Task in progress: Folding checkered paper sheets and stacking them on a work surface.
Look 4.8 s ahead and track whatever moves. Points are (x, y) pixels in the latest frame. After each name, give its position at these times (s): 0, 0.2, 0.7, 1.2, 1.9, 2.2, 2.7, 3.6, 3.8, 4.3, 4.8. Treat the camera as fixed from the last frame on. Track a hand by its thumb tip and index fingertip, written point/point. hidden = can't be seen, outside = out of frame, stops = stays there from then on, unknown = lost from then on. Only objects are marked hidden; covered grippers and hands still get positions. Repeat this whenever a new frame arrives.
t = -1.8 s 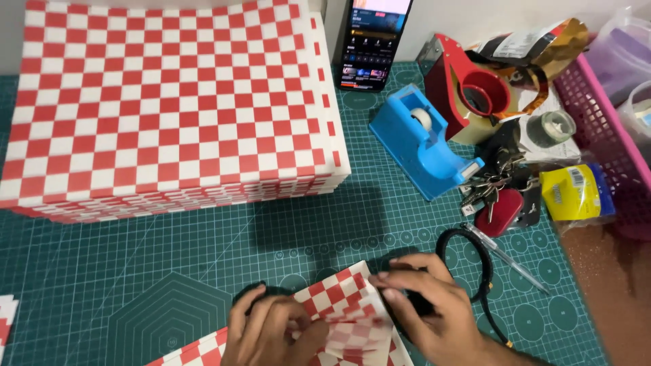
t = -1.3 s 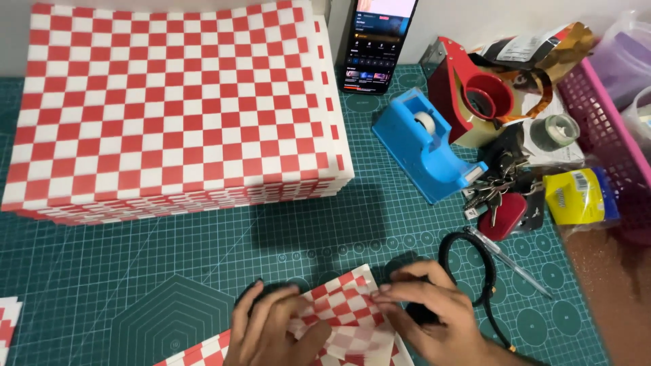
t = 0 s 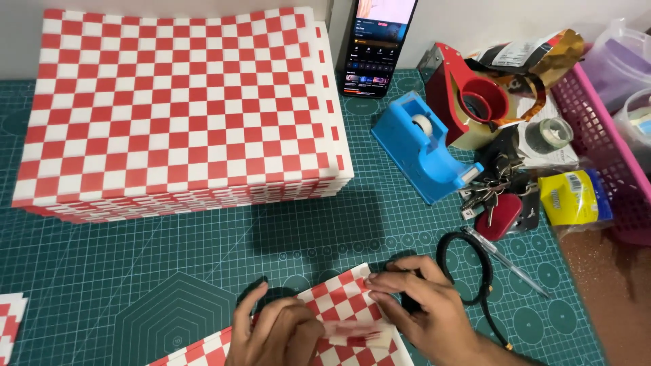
red-and-white checkered paper batch: (325, 330) (326, 329) (325, 331) (328, 329) (321, 344) (323, 344) (326, 347) (325, 346) (325, 347) (326, 337) (331, 324)
left hand: (312, 330)/(317, 342) (307, 319)/(322, 325) (288, 324)/(310, 336) (307, 317)/(317, 327) (316, 317)/(323, 328) (326, 319)/(321, 333) (306, 320)/(320, 331) (318, 336)/(333, 332) (324, 335)/(326, 331) (298, 324)/(319, 349) (289, 325)/(303, 338)
right hand: (373, 299)/(373, 278) (377, 297)/(377, 283) (374, 299)/(373, 282) (390, 305)/(388, 295) (382, 297)/(383, 272) (375, 297)/(376, 275) (376, 300)/(376, 280) (380, 298)/(385, 262) (377, 307)/(383, 274) (376, 299)/(384, 269) (374, 296)/(372, 278)

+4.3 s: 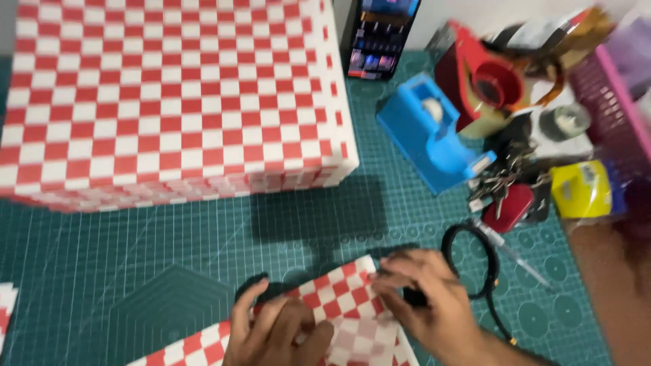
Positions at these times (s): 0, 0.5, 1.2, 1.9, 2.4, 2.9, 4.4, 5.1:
red-and-white checkered paper batch: (325, 330) (331, 317) (330, 315) (333, 312) (331, 316) (325, 336) (355, 340) (368, 340)
left hand: (297, 318)/(318, 344) (287, 320)/(302, 331) (293, 324)/(315, 323) (309, 315)/(303, 319) (319, 321)/(324, 320) (320, 319)/(318, 318) (310, 317)/(292, 311) (310, 319)/(322, 314)
right hand: (377, 292)/(386, 262) (375, 289)/(373, 271) (378, 286)/(374, 269) (390, 295)/(386, 289) (378, 286)/(378, 272) (393, 291)/(393, 288) (384, 275)/(383, 274) (395, 282)/(398, 284)

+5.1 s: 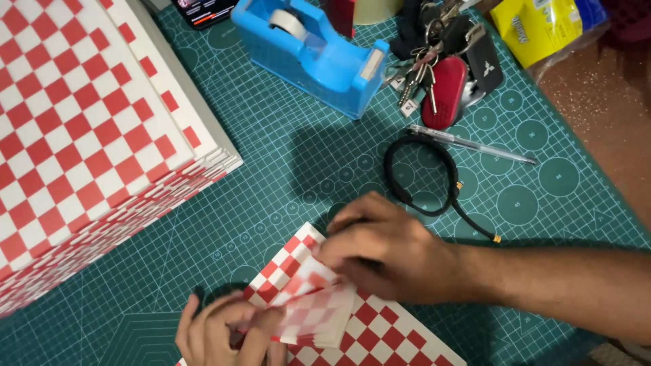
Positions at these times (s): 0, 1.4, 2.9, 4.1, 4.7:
red-and-white checkered paper batch: (325, 323) (283, 340) (286, 338) (290, 338) (285, 354)
left hand: (270, 320)/(284, 307) (265, 307)/(270, 314) (240, 325)/(269, 321) (284, 303)/(262, 288) (259, 313)/(275, 312)
right hand: (329, 257)/(327, 261) (335, 255)/(323, 243) (331, 255)/(314, 238) (334, 266)/(312, 244) (341, 290)/(334, 279)

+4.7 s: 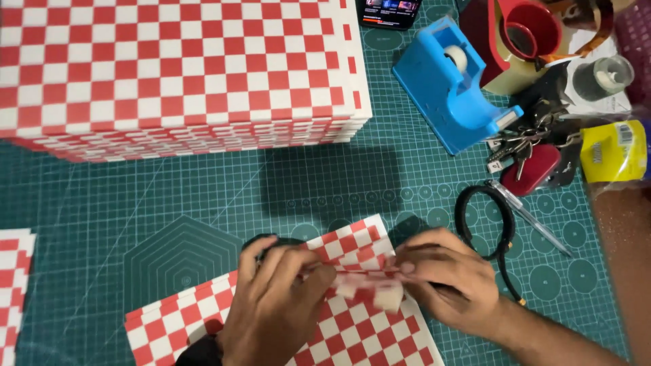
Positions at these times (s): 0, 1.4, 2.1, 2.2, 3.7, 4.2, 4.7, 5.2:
red-and-white checkered paper batch: (325, 315) (313, 328) (311, 335) (310, 337) outside hidden hidden hidden
red-and-white checkered paper batch: (12, 295) outside outside outside hidden (289, 284) (302, 290) (301, 289)
left hand: (311, 270)/(328, 276) outside outside outside unknown
right hand: (394, 282)/(403, 268) (384, 282)/(366, 255) (383, 284)/(363, 257) (383, 285)/(361, 257) (383, 311)/(348, 270) (385, 310)/(353, 276) (391, 310)/(360, 285) (388, 298)/(356, 279)

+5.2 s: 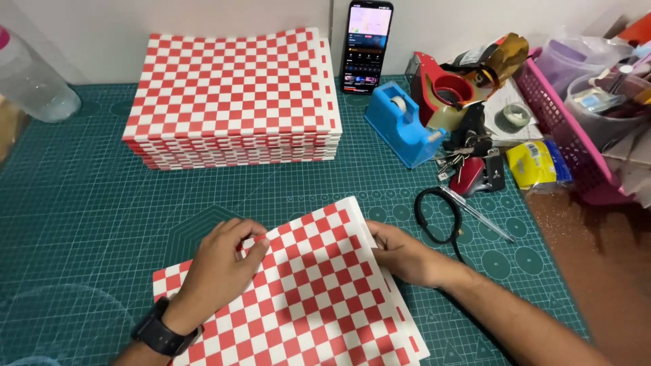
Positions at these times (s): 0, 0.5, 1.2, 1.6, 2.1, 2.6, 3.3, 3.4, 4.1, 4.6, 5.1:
red-and-white checkered paper batch: (300, 295) (298, 295) (301, 268) (321, 193) (333, 217) (341, 192) (321, 203) (319, 203) (325, 189) (332, 192) (282, 89)
left hand: (264, 241)/(268, 240) (267, 241)/(269, 239) (81, 195)/(177, 175) (213, 236)/(211, 222) (211, 231)/(202, 204) (200, 227)/(201, 207) (219, 240)/(194, 226) (220, 239)/(195, 224) (217, 227)/(209, 207) (220, 227)/(217, 206) (153, 96)/(145, 69)
right hand: (357, 251)/(335, 240) (353, 256)/(335, 239) (392, 218)/(384, 198) (437, 197)/(432, 170) (446, 206)/(459, 180) (448, 195)/(452, 186) (421, 217)/(446, 185) (419, 219)/(449, 179) (421, 215)/(443, 181) (414, 224)/(433, 186) (401, 110)/(386, 49)

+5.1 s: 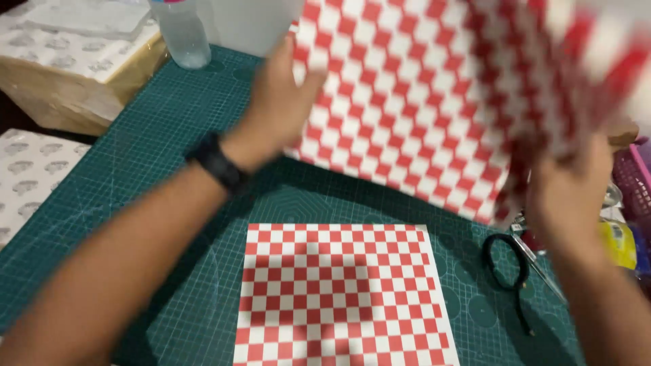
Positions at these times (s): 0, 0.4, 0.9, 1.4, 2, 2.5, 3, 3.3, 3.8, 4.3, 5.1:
red-and-white checkered paper batch: (432, 102) (381, 55) (359, 84) (358, 85) (363, 81) stops
left hand: (318, 75)/(317, 51) (305, 38)/(295, 38) (303, 64)/(293, 67) (254, 76)/(257, 61) (284, 112)/(284, 97) (280, 112)/(283, 101) (279, 112)/(279, 93) (280, 111)/(277, 89) (282, 108)/(280, 92) (284, 108)/(279, 87) (281, 107)/(277, 86)
right hand: (536, 152)/(543, 96) (454, 58)/(463, 60) (418, 90)/(423, 89) (415, 86)/(427, 89) (423, 94)/(431, 89) (449, 78)/(461, 76) (430, 159)/(446, 123) (434, 152)/(447, 124) (426, 150)/(438, 131) stops

